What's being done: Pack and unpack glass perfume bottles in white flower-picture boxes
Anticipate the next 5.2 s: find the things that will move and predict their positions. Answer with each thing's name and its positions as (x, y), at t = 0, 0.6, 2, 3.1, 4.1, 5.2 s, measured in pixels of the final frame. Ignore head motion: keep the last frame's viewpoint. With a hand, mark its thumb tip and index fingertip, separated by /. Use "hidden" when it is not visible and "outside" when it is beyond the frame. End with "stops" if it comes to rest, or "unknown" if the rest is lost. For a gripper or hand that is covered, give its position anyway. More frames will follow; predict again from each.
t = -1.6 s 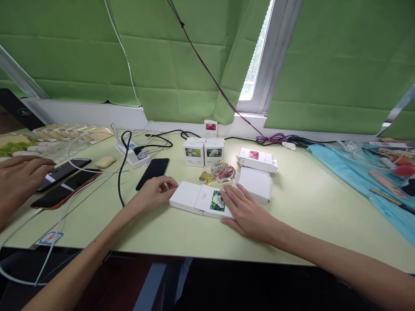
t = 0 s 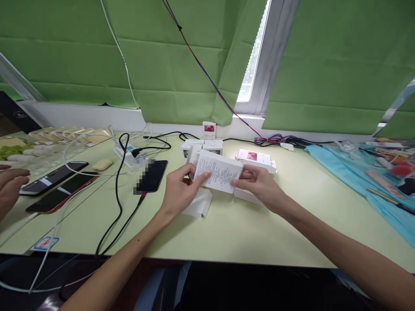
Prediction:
white box with white-flower picture on dark green: (217, 171) (256, 143) (253, 162) stops
plain white cardboard insert: (197, 204) (197, 204) (189, 197) (187, 196) (250, 201) (260, 204)
round glass perfume bottle: hidden hidden (194, 208) (192, 207) (202, 202) (211, 200)
small shiny bottle cap: hidden hidden hidden hidden (189, 205) (200, 202)
left hand: (208, 173)/(196, 182) (193, 172)/(193, 171) (175, 191)/(178, 193) (193, 216)/(188, 202) (207, 214)/(201, 192) (200, 203)/(205, 206)
right hand: (230, 182)/(229, 172) (264, 151)/(277, 137) (272, 172)/(259, 171) (204, 195)/(191, 189) (278, 207)/(255, 198) (206, 209)/(202, 194)

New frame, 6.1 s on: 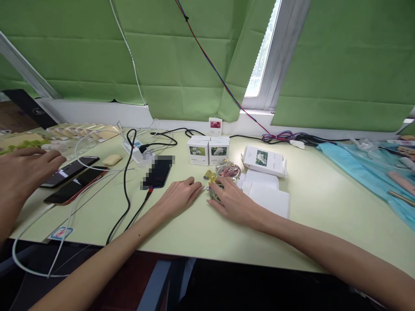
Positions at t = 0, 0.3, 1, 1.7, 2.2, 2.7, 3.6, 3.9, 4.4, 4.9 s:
round glass perfume bottle: (217, 192) (224, 186) (230, 180) (229, 176) (232, 180) stops
small shiny bottle cap: hidden hidden (193, 182) (202, 179) stops
white box with white-flower picture on light green: (198, 152) (198, 152) (198, 152) (198, 152) (197, 152) (168, 186) (201, 208) (202, 208) (202, 206) (201, 204)
left hand: (202, 188)/(199, 192) (201, 182)/(199, 183) (203, 185)/(196, 178) (199, 150)/(196, 144) (198, 153)/(196, 146) (172, 172)/(149, 184) (196, 199)/(177, 213) (183, 183)/(185, 203) (185, 213)/(194, 203) (186, 206)/(193, 202)
right hand: (209, 200)/(209, 190) (215, 194)/(213, 178) (217, 187)/(229, 172) (223, 185)/(228, 169) (211, 192)/(204, 184) (195, 217)/(196, 197) (209, 229)/(209, 197) (211, 228)/(211, 196) (209, 231)/(212, 196) (214, 230)/(215, 195)

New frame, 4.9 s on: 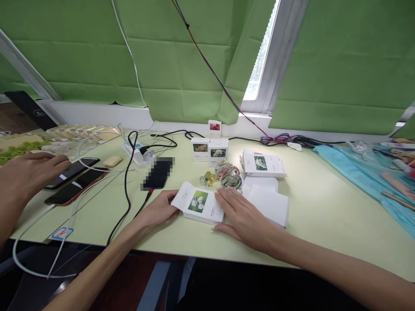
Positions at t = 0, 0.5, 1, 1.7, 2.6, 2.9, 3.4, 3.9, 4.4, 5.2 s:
plain white cardboard insert: (268, 206) (268, 207) (274, 209) (280, 214) stops
white box with white-flower picture on light green: (201, 204) (203, 206) (205, 206) (204, 207) (204, 207) (204, 207) (205, 210) (211, 220) (254, 148) (257, 161)
left hand: (186, 207)/(193, 203) (182, 210)/(190, 210) (186, 208)/(189, 213) (185, 209)/(195, 203) (189, 211)/(195, 205) (181, 195)/(180, 198) (165, 194)/(169, 196) (156, 196)/(161, 196) (157, 200)/(163, 197) (161, 207)/(167, 198)
right hand: (213, 229)/(215, 195) (224, 238)/(222, 205) (231, 238)/(229, 210) (207, 228)/(207, 199) (207, 227)/(207, 199) (208, 227)/(208, 199) (210, 227)/(210, 202) (224, 229)/(212, 213) (274, 159)/(256, 149) (257, 170)/(253, 163)

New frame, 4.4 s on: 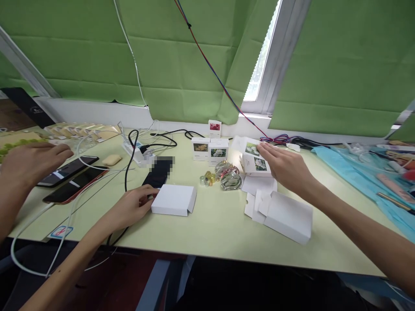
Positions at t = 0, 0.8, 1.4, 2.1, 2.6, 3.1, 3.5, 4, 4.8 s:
plain white cardboard insert: (288, 216) (288, 216) (288, 216) (272, 196) (265, 202) (269, 205) stops
white box with white-flower picture on light green: (254, 148) (257, 161) (256, 149) (260, 152) stops
plain white cardboard insert: (174, 200) (180, 200) (194, 200) (200, 187) (201, 193) (204, 194) (207, 200) (207, 202) (202, 202)
round glass perfume bottle: hidden hidden (202, 211) (205, 203) (208, 204) (210, 205) (210, 214) (211, 215) (215, 210)
silver cylindrical bottle cap: hidden hidden hidden (189, 204) (192, 209) (195, 210) (196, 212) (199, 211) hidden
left hand: (158, 199)/(164, 196) (162, 205)/(167, 196) (183, 201)/(185, 203) (202, 211)/(199, 187) (206, 215)/(199, 212) (209, 216)/(209, 209) (203, 217)/(207, 209) (196, 214)/(203, 214) (184, 190)/(186, 194)
right hand: (274, 159)/(256, 149) (256, 170)/(253, 163) (258, 152)/(257, 145) (264, 193)/(262, 163) (252, 186)/(249, 168) (209, 230)/(211, 213) (209, 227)/(204, 207) stops

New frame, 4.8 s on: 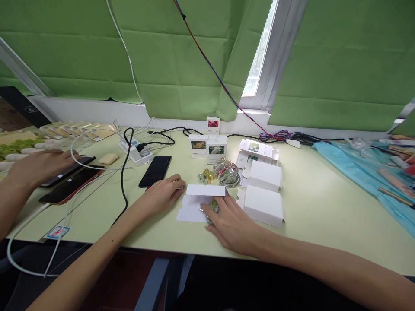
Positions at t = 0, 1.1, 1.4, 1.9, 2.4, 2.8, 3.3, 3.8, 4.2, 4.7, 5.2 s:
plain white cardboard insert: (200, 200) (205, 207) (209, 218) (207, 235) (201, 215) (252, 197) (272, 186) (264, 177) (264, 178) stops
round glass perfume bottle: (213, 208) (238, 184) (232, 188) (225, 187) (227, 183) (227, 187) stops
white box with white-flower picture on dark green: (217, 151) (217, 151) (217, 151) (217, 151) (217, 151) (217, 151) (215, 150) (215, 150) (213, 151) (179, 157) (160, 172)
left hand: (181, 189)/(184, 193) (206, 190)/(205, 184) (210, 230)/(216, 201) (192, 251)/(211, 218) (200, 219)/(199, 228) (250, 191)/(258, 201) (208, 143)/(207, 139) (216, 150)/(214, 140) (213, 150)/(210, 146) (180, 154)/(171, 152) (163, 163)/(157, 156)
right hand: (207, 224)/(203, 205) (233, 186)/(235, 171) (226, 190)/(229, 175) (215, 193)/(225, 186) (217, 187)/(232, 180) (256, 172)/(253, 161) (263, 173)/(256, 164) (253, 172)/(248, 157) (252, 160)/(247, 154) (174, 184)/(174, 186) (182, 181)/(185, 178)

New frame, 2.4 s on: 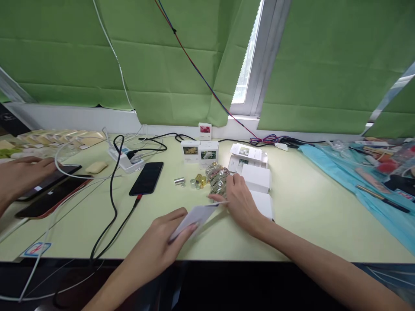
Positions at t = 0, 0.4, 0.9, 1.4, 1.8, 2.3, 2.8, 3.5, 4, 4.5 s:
plain white cardboard insert: (195, 221) (243, 200) (262, 188) (255, 180) stops
white box with white-flower picture on dark green: (208, 155) (208, 155) (208, 156) (207, 156) (205, 156) (171, 164) (152, 180) (181, 220) (186, 222) (187, 223)
left hand: (193, 225)/(192, 234) (240, 194)/(249, 203) (201, 150)/(199, 145) (208, 155)/(207, 146) (205, 156)/(203, 152) (173, 161)/(164, 159) (155, 171)/(149, 164) (177, 211)/(178, 213) (180, 213)/(181, 212) (182, 220)/(178, 215)
right hand: (209, 192)/(225, 185) (245, 175)/(242, 166) (253, 176)/(247, 168) (245, 175)/(239, 162) (242, 164)/(237, 159) (167, 191)/(167, 193) (175, 187)/(178, 185) (179, 244)/(185, 204) (184, 247)/(189, 207) (187, 246)/(189, 208)

